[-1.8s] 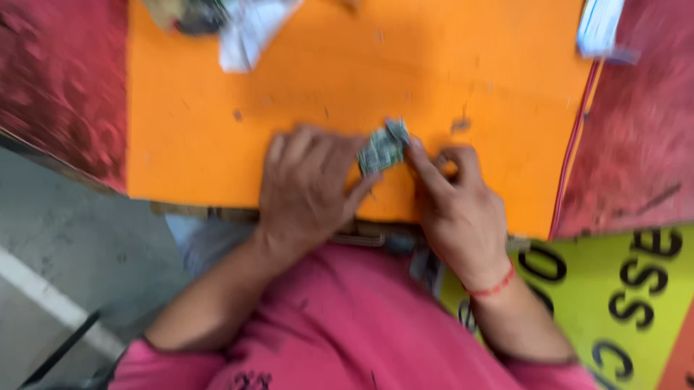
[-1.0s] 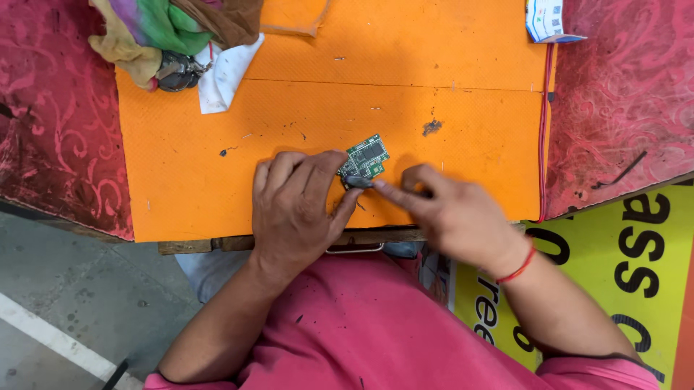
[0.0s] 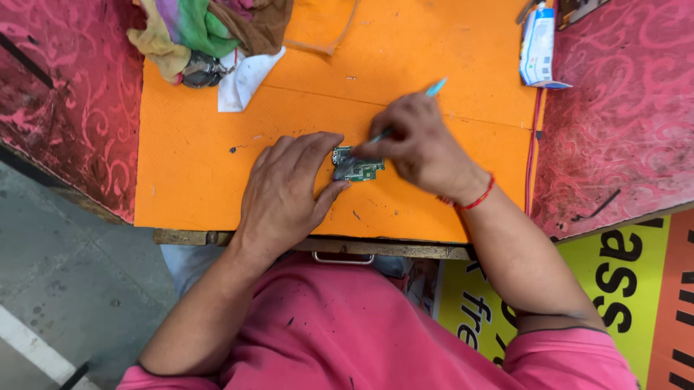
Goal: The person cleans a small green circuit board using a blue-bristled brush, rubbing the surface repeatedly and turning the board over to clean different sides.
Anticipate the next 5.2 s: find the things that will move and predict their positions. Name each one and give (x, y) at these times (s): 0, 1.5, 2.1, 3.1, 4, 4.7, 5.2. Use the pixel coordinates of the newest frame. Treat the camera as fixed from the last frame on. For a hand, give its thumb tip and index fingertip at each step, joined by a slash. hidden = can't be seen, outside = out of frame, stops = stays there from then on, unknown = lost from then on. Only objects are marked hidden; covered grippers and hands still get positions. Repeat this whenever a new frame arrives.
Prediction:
purple and teal toothbrush: (388, 130) (416, 169) (425, 175) (408, 191) (429, 132) (412, 150) (413, 167)
left hand: (346, 183)/(338, 131) (344, 186)/(342, 145) (347, 194)/(337, 150) (347, 195)/(341, 163) (344, 198)/(336, 160) (350, 195)/(341, 153) (344, 195)/(337, 153)
right hand: (389, 151)/(357, 153) (417, 185)/(379, 174) (413, 178)/(392, 151) (402, 202)/(373, 175) (418, 145)/(388, 135) (392, 171)/(366, 163) (406, 187)/(374, 176)

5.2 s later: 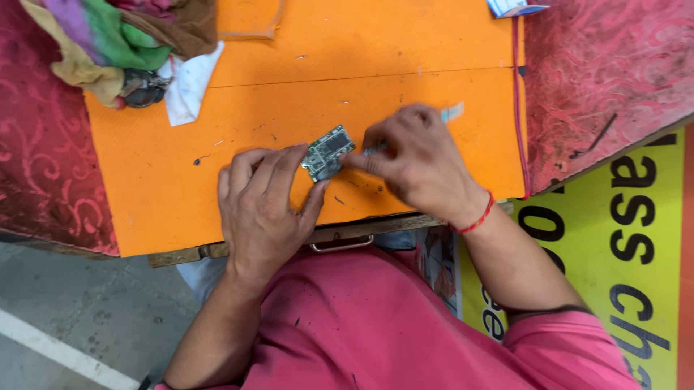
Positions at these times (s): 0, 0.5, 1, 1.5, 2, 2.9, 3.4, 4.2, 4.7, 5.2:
small green circuit board: (327, 153) (322, 156) (319, 160) (322, 160) (321, 160) (321, 162) stops
purple and teal toothbrush: (388, 142) (391, 148) (388, 157) (394, 156) (383, 168) (394, 160) (406, 150) (408, 132) (394, 140) (406, 142)
right hand: (386, 165)/(348, 160) (386, 167)/(351, 157) (383, 171)/(346, 156) (385, 165)/(354, 150) (381, 180)/(341, 166) (393, 169)/(355, 159) (408, 160)/(370, 159) (397, 143)/(363, 126) (383, 153)/(347, 135) (394, 149)/(360, 131)

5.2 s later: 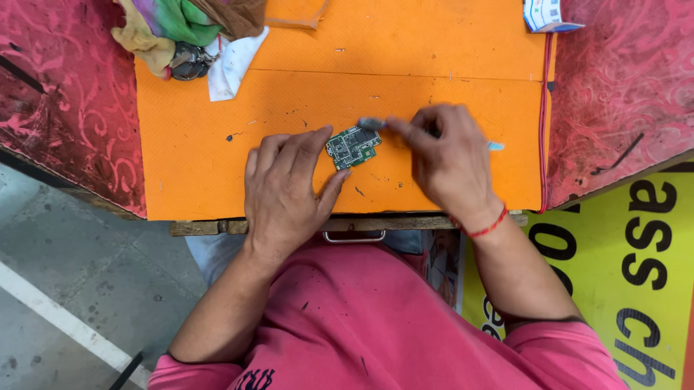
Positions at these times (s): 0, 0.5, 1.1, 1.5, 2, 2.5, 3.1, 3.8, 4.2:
small green circuit board: (352, 146) (355, 147) (355, 145) (355, 148) (354, 148) (357, 148) (357, 148) (360, 137) (354, 107)
purple and teal toothbrush: (430, 134) (452, 110) (408, 130) (423, 123) (427, 130) (422, 135) (295, 174) (309, 172) (311, 194)
left hand: (345, 175)/(326, 126) (348, 172)/(332, 129) (348, 172)/(334, 124) (347, 173)/(334, 127) (347, 172)/(334, 129) (361, 179)/(340, 140) (283, 190)/(293, 165) (288, 215)/(303, 168) (291, 220)/(311, 186)
right hand: (418, 141)/(388, 119) (425, 125)/(400, 119) (393, 138)/(370, 137) (406, 139)/(380, 139) (418, 148)/(389, 145) (424, 146)/(409, 123) (376, 166)/(378, 110) (372, 163)/(373, 121) (372, 146)/(379, 113)

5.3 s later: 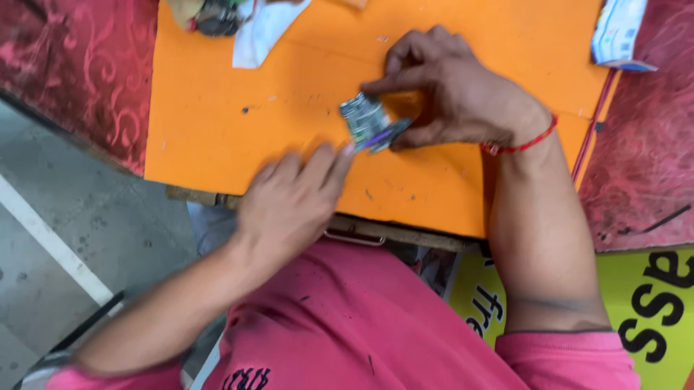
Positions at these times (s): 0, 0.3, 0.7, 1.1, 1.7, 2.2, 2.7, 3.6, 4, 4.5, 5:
small green circuit board: (367, 121) (361, 121) (360, 120) (359, 126) (367, 127) (365, 133) (368, 131) (370, 137) (364, 138) (365, 134) (366, 128)
purple and teal toothbrush: (344, 154) (339, 163) (305, 166) (299, 140) (311, 157) (304, 136) (307, 148) (312, 149) (299, 151) (308, 145) (305, 154)
left hand: (316, 192)/(341, 146) (310, 190)/(333, 155) (276, 191)/(302, 157) (266, 175)/(293, 138) (281, 182)/(314, 150) (271, 163)/(306, 131) (280, 167)/(312, 140) (285, 174)/(318, 144) (269, 179)/(302, 143) (280, 164)/(312, 139) (278, 171)/(309, 148)
right hand: (401, 152)/(369, 94) (412, 150)/(374, 91) (363, 166)/(356, 90) (375, 160)/(363, 96) (389, 157)/(363, 100) (390, 159)/(371, 99) (390, 164)/(371, 104) (394, 165)/(372, 111) (392, 166)/(369, 112) (389, 170)/(366, 112) (392, 158)/(366, 106)

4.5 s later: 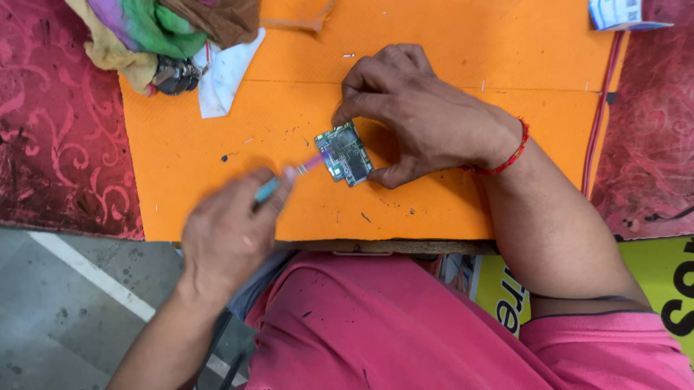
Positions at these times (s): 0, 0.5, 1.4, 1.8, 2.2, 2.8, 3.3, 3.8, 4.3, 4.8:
small green circuit board: (344, 154) (343, 149) (335, 156) (333, 160) (329, 162) (334, 163) (332, 164) (333, 166) (317, 150) (335, 159)
purple and teal toothbrush: (290, 175) (289, 185) (298, 203) (278, 187) (295, 211) (270, 197) (283, 195) (269, 188) (345, 181) (411, 85)
left hand: (266, 199)/(291, 170) (266, 207)/(290, 180) (275, 232)/(305, 193) (264, 208)/(280, 186) (269, 234)/(298, 205) (251, 222)/(274, 189) (264, 216)/(286, 189) (249, 215)/(269, 180) (350, 215)/(353, 194) (329, 182)/(330, 123)
right hand: (377, 183)/(340, 132) (378, 172)/(339, 127) (380, 174)/(340, 125) (363, 190)/(335, 132) (362, 186)/(336, 130) (367, 189)/(335, 135) (365, 186)/(333, 131) (371, 188)/(332, 134) (345, 195)/(318, 171) (404, 94)/(359, 47)

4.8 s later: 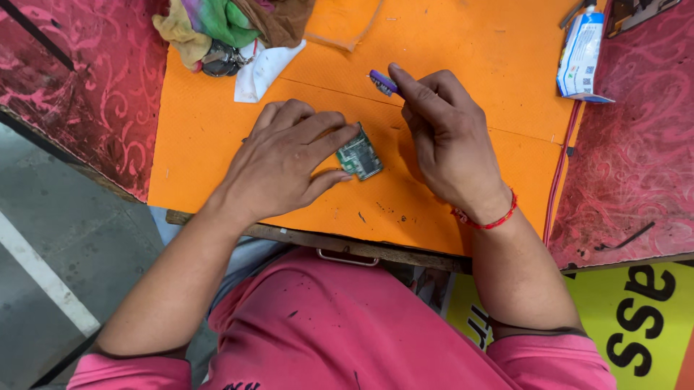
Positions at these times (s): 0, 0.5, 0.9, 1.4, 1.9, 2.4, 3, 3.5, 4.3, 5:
small green circuit board: (357, 153) (343, 149) (344, 142) (347, 148) (349, 151) (353, 151) (358, 152) (362, 151) (356, 153) (361, 161)
purple and teal toothbrush: (425, 106) (415, 158) (399, 156) (404, 126) (403, 115) (402, 108) (420, 110) (428, 112) (411, 141) (407, 145)
left hand: (341, 180)/(354, 129) (355, 180)/(331, 137) (353, 175)/(334, 138) (352, 179)/(332, 141) (345, 183)/(329, 146) (346, 186)/(327, 137) (349, 179)/(334, 141) (343, 187)/(331, 148) (358, 183)/(348, 140) (354, 183)/(343, 149)
right hand: (417, 114)/(393, 71) (399, 166)/(370, 133) (385, 172)/(361, 134) (408, 147)/(366, 142) (388, 136)/(360, 140) (370, 158)/(341, 151) (398, 139)/(365, 137) (387, 154)/(358, 144) (379, 165)/(355, 157) (403, 155)/(382, 132)

